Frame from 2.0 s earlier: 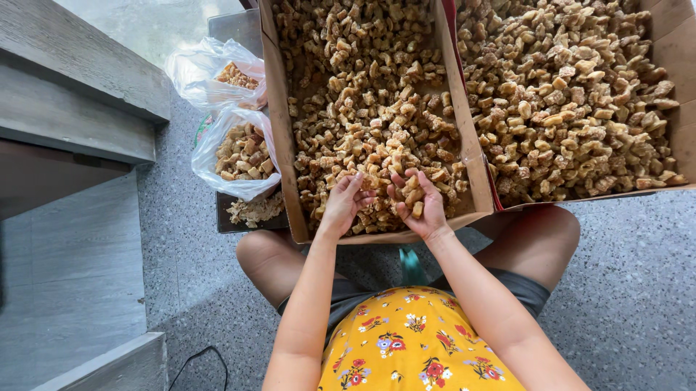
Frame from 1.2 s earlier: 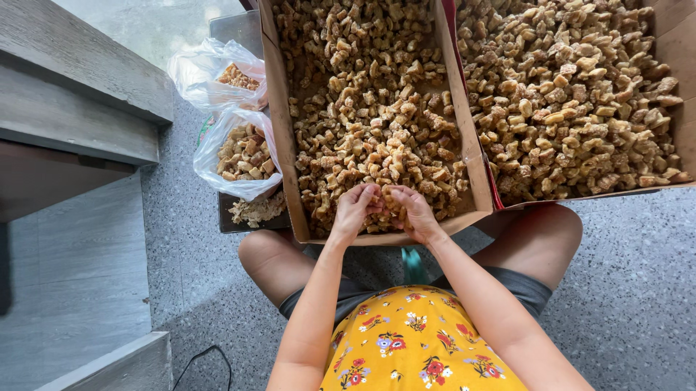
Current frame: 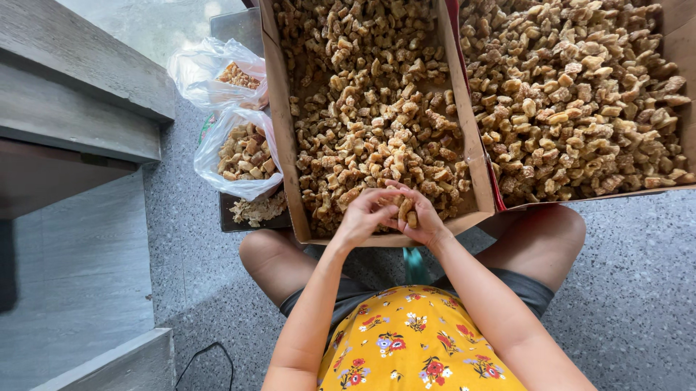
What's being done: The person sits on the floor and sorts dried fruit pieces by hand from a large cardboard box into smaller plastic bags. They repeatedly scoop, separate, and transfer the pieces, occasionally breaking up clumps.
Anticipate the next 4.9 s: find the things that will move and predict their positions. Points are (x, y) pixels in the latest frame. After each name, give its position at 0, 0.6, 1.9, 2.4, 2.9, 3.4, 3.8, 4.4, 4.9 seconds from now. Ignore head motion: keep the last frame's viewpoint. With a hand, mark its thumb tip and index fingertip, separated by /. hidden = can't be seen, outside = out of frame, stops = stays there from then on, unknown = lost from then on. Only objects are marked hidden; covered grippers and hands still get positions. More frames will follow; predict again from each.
handful of dried fruit pieces: (407, 212) (412, 203) (395, 205) (393, 208) (400, 211) (411, 196) (438, 183) (544, 17) hidden
left hand: (395, 208)/(398, 193) (398, 160)/(393, 150) (377, 188)/(381, 186) (383, 197)/(380, 184) (392, 188)/(389, 182) (401, 198)/(404, 178) (351, 207)/(347, 193) (355, 208)/(353, 194) (358, 210)/(356, 195)
right hand: (406, 188)/(390, 184) (419, 185)/(405, 182) (408, 184)/(393, 186) (401, 190)/(386, 189) (398, 189)/(393, 184) (424, 176)/(403, 175) (455, 163)/(436, 161) outside (431, 126)/(443, 101)

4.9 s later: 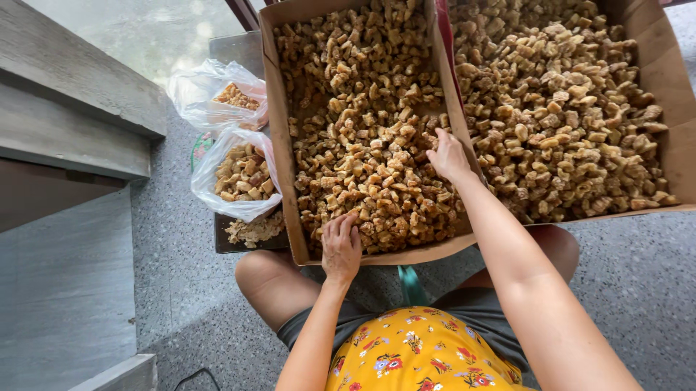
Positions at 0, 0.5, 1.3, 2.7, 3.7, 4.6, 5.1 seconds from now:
handful of dried fruit pieces: hidden (401, 181) (373, 223) (382, 223) (389, 224) (382, 230) (390, 230)
left hand: (355, 229)/(353, 214) (357, 214)/(352, 202) (371, 224)/(367, 208) (376, 229)/(371, 216) (374, 225)/(371, 215) (369, 224)/(375, 214) (364, 225)/(369, 216)
right hand: (425, 146)/(436, 123) (417, 190)/(412, 183) (385, 226)/(381, 213) (407, 212)/(394, 210) (408, 217)/(397, 211) (390, 223)/(381, 221) (407, 218)/(393, 211)

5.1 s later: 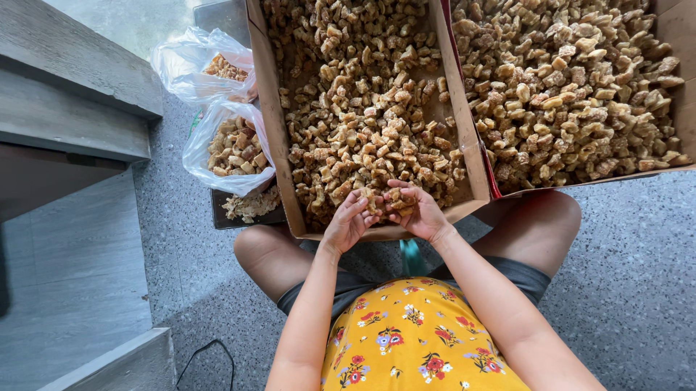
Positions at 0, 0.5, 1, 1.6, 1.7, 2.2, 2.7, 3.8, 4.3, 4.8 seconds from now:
left hand: (362, 199)/(368, 189) (377, 203)/(373, 179) (380, 202)/(374, 183) (381, 199)/(379, 182) (371, 193)/(374, 180) (367, 193)/(374, 188) (373, 201)/(375, 198) (368, 196)/(366, 176) (370, 196)/(366, 167) (376, 195)/(377, 178)
right hand: (407, 189)/(392, 184) (391, 193)/(381, 185) (387, 194)/(382, 184) (391, 193)/(383, 188) (397, 192)/(386, 185) (399, 187)/(390, 180) (386, 198)/(378, 196) (408, 189)/(397, 181) (392, 195)/(387, 186) (393, 189)/(383, 185)

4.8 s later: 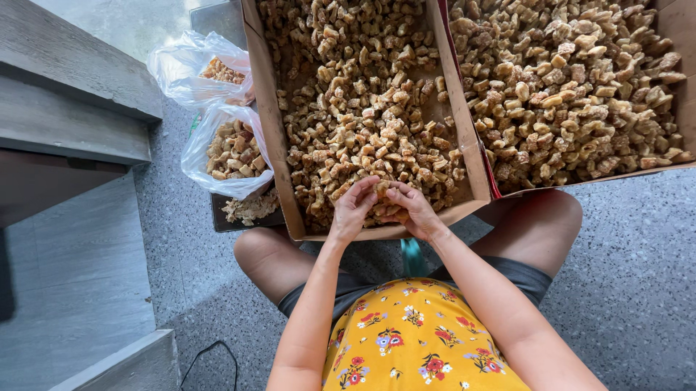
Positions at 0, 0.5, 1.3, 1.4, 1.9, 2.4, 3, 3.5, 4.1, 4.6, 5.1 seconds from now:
handful of dried fruit pieces: (386, 202) (386, 206) (384, 208) (387, 206) (402, 198) (439, 169) hidden hidden hidden hidden hidden
handful of dried fruit pieces: hidden hidden hidden hidden hidden hidden hidden hidden (400, 196) (392, 198) (383, 191)
left hand: (376, 195)/(377, 178) (378, 197)/(378, 182) (366, 182)/(372, 177) (361, 182)/(365, 174) (392, 208)/(395, 174) (342, 192)/(334, 180) (341, 203)/(333, 182) (340, 187)/(344, 181) (337, 169)/(336, 152) (362, 181)/(364, 173) (374, 184)/(378, 178)
right hand: (392, 190)/(383, 185) (390, 193)/(383, 192) (387, 203)/(379, 195) (391, 200)/(382, 188) (413, 175)/(393, 178) (455, 141)/(437, 153) (496, 106)/(485, 112) (404, 175)/(391, 174) (407, 176)/(393, 176) (399, 179)/(386, 180) (393, 186)/(386, 181)

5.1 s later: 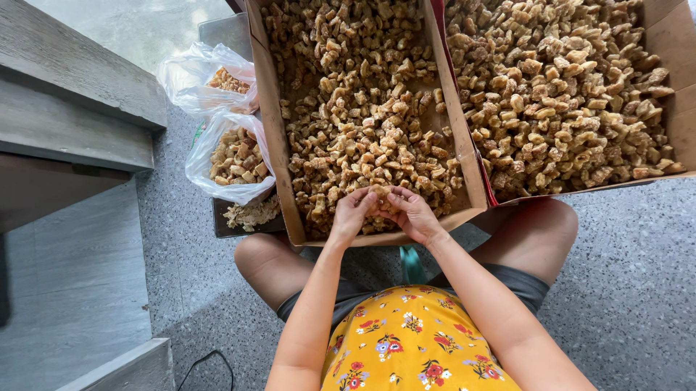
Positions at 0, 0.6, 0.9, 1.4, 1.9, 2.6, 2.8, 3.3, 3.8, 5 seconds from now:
handful of dried fruit pieces: (383, 200) (400, 200) (401, 202) (401, 200) (400, 199) (409, 200) (404, 197) (402, 197) (405, 201) hidden
left hand: (374, 193)/(377, 187) (393, 211)/(397, 187) (347, 189)/(349, 174) (351, 179)/(347, 156) (347, 188)/(349, 171) (361, 180)/(366, 164) (357, 180)/(353, 167) (379, 193)/(378, 180) (348, 197)/(347, 182) (323, 210)/(315, 192)
right hand: (393, 194)/(385, 190) (419, 179)/(395, 180) (415, 180)/(396, 180) (417, 179)/(395, 180) (421, 178)/(394, 177) (427, 177)/(401, 179) (430, 176)/(401, 175) (419, 179)/(400, 174) (412, 182)/(401, 177) (416, 165)/(409, 166)

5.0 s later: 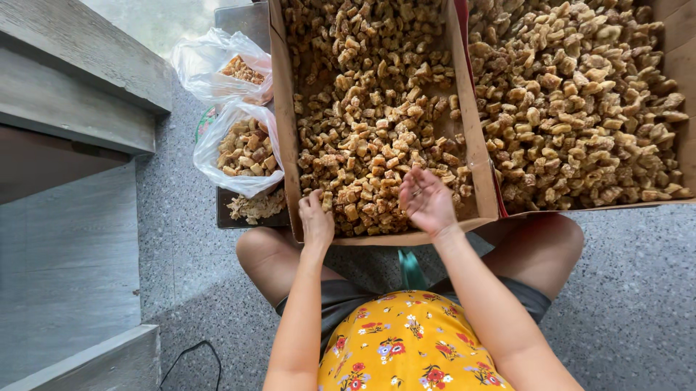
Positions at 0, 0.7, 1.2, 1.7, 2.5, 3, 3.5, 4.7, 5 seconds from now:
handful of dried fruit pieces: hidden (373, 214) (379, 217) (388, 205) (414, 209) (407, 206) (411, 205) (406, 200) (407, 210)
left hand: (325, 208)/(319, 189) (369, 210)/(373, 206) (377, 210)/(376, 204) (367, 204)/(364, 197) (350, 189)/(352, 178) (358, 191)/(356, 168) (352, 206)/(351, 199) (365, 204)/(362, 189) (352, 198)/(362, 191)
right hand: (424, 169)/(418, 170) (383, 211)/(374, 204) (381, 213)/(377, 209) (390, 202)/(386, 194) (424, 186)/(407, 189) (418, 186)/(399, 187) (419, 188)/(404, 187) (415, 200)/(408, 181) (414, 194)/(410, 190)

